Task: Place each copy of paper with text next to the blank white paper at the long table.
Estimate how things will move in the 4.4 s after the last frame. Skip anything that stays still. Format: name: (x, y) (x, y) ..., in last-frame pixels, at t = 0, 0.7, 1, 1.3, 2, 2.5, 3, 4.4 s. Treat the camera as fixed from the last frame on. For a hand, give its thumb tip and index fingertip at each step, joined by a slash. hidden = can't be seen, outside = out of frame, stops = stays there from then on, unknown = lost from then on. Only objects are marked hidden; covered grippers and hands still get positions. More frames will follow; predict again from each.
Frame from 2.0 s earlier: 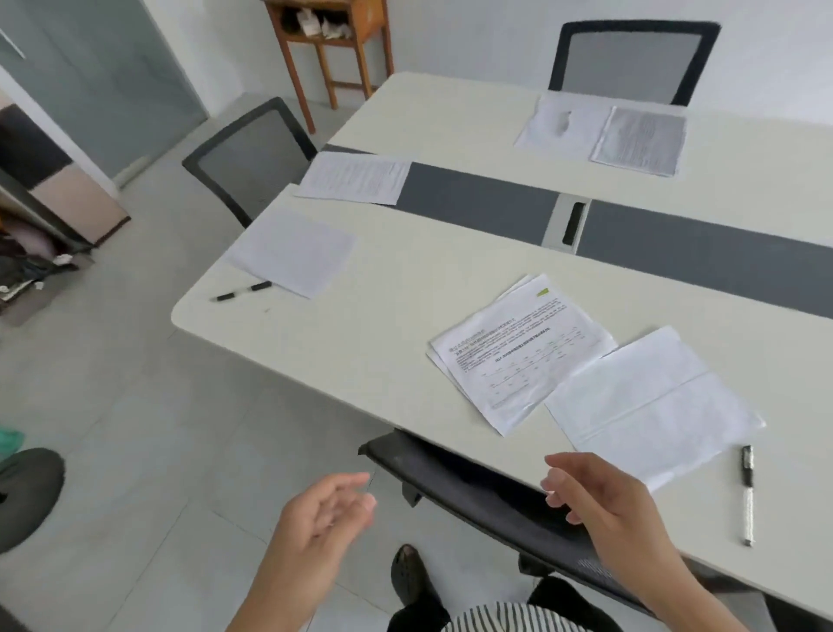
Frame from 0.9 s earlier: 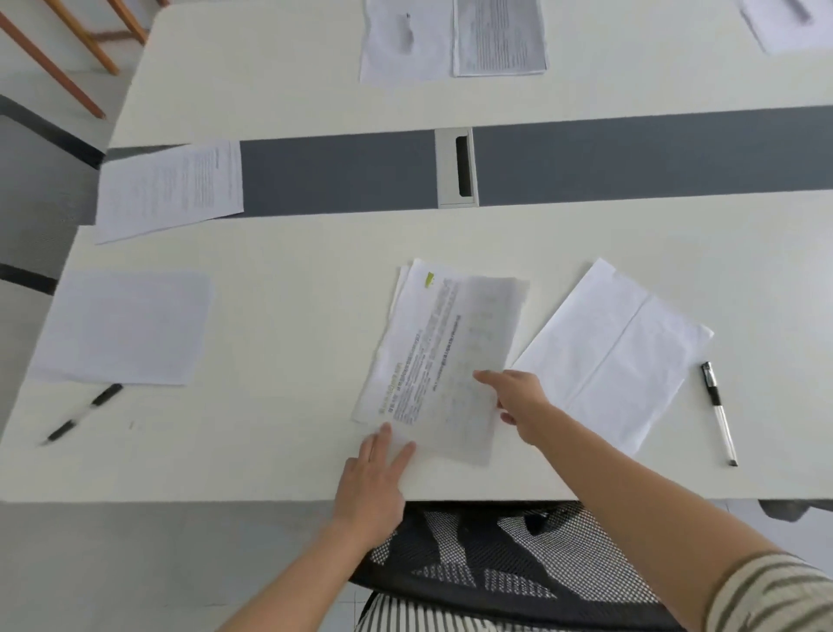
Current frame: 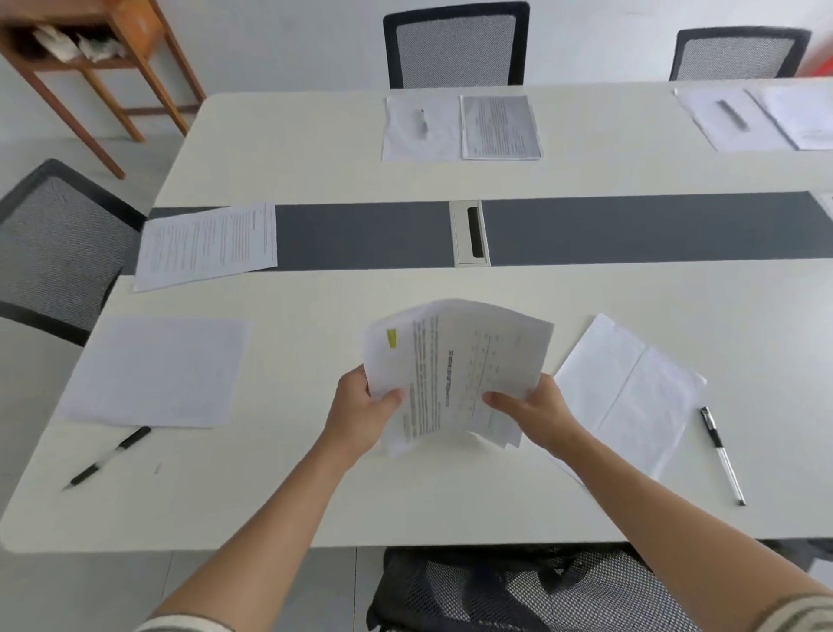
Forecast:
printed paper stack with yellow mark: (453, 374) (460, 388) (448, 409) (442, 416) (443, 417) stops
creased blank white paper: (621, 397) (621, 397) (621, 397) (621, 397) (576, 412) (565, 417) stops
white pen with black cap: (722, 453) (722, 453) (722, 453) (722, 453) hidden hidden (708, 452) (569, 422)
left hand: (401, 389)/(407, 369) (430, 415)/(430, 392) (388, 425)/(368, 404) (410, 486)/(401, 454) (432, 491)/(421, 439) (442, 486)/(429, 436) (520, 491)/(532, 458) (429, 503)/(402, 452)
right hand: (486, 395)/(486, 380) (491, 419)/(486, 408) (490, 416)/(484, 414) (477, 423)/(484, 427) (560, 485)/(570, 427) (567, 488)/(574, 433) (711, 467)/(712, 464) (502, 466)/(495, 436)

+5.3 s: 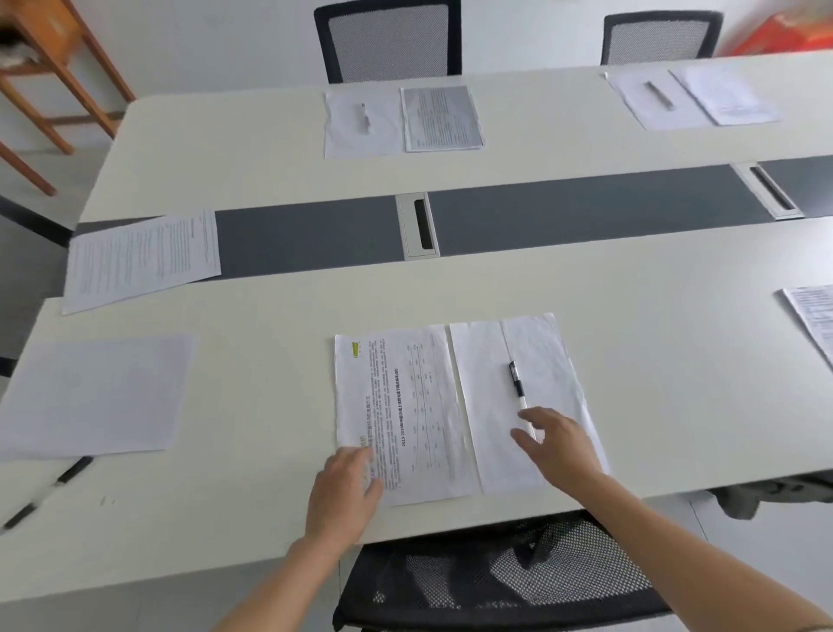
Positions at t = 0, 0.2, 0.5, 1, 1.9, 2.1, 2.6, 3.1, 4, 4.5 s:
left hand: (380, 473)/(371, 443) (374, 491)/(376, 478) (310, 576)/(312, 561) outside outside outside outside outside (74, 250)/(98, 233) (68, 273)/(97, 246)
right hand: (514, 430)/(518, 414) (515, 457)/(514, 448) (491, 552)/(486, 540) outside outside outside outside outside (88, 287)/(124, 295) (122, 267)/(134, 275)

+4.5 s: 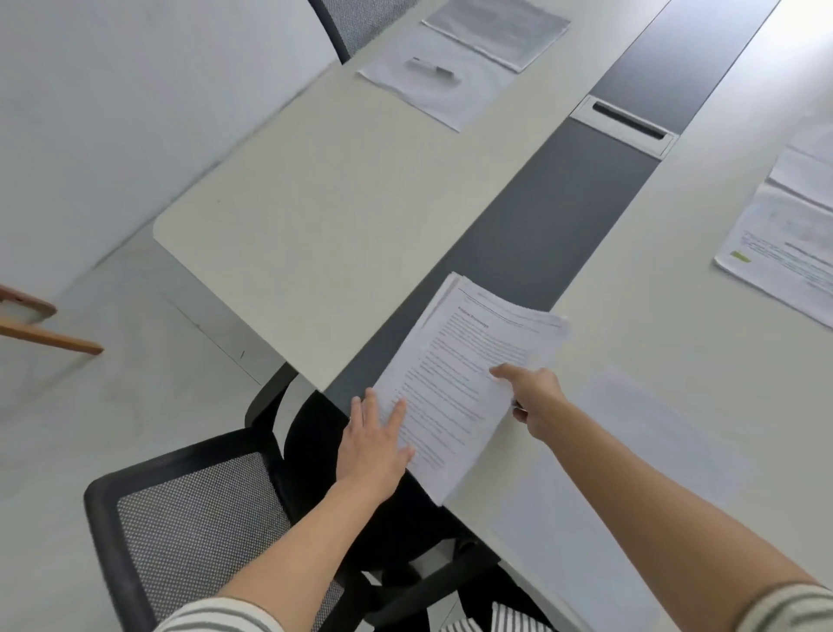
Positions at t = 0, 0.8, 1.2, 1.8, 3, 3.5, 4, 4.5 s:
printed text paper stack: (458, 378) (472, 329) (479, 316) (444, 347) (413, 318) stops
smooth blank white paper: (612, 502) (612, 502) (612, 502) (612, 502) (612, 502) (612, 502) (625, 502) (550, 425)
pen with black cap and grip: hidden hidden hidden hidden hidden (719, 579) (621, 487) (610, 470)
left hand: (410, 441)/(396, 390) (415, 337)/(416, 309) (379, 339)/(369, 321) (404, 426)/(383, 385) (470, 503)/(474, 462) (562, 585)/(578, 533) (562, 580)/(582, 530) (491, 494)/(506, 452)
right hand: (492, 373)/(499, 372) (516, 353)/(523, 331) (512, 341)/(509, 339) (514, 362)/(527, 341) (630, 507)/(652, 474) (731, 599)/(736, 594) (633, 492)/(641, 496) (620, 478)/(629, 481)

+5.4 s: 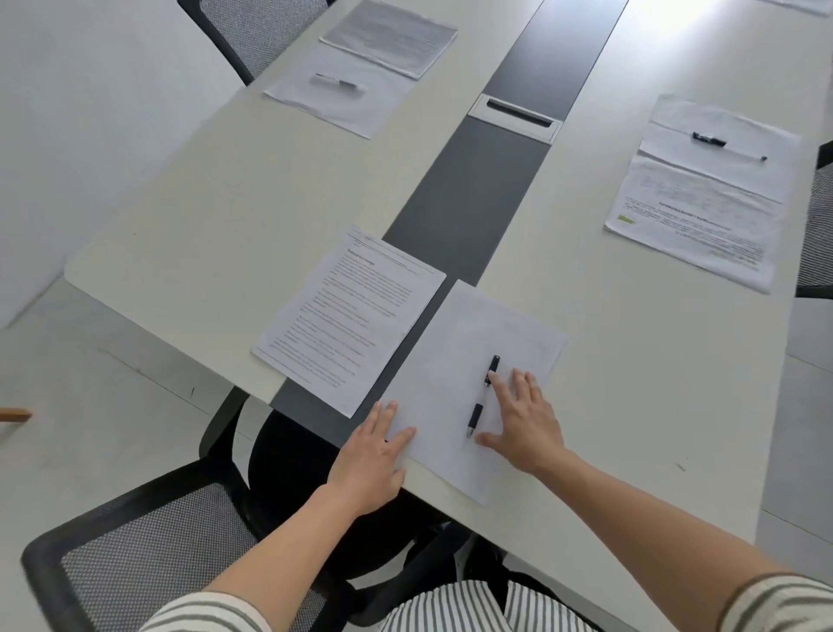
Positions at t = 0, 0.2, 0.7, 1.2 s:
left hand: (404, 459)/(413, 416) (384, 421)/(380, 381) (342, 403)/(330, 364) (342, 400)/(331, 360)
right hand: (477, 433)/(496, 369) (473, 428)/(493, 363) (443, 431)/(459, 373) (443, 430)/(463, 372)

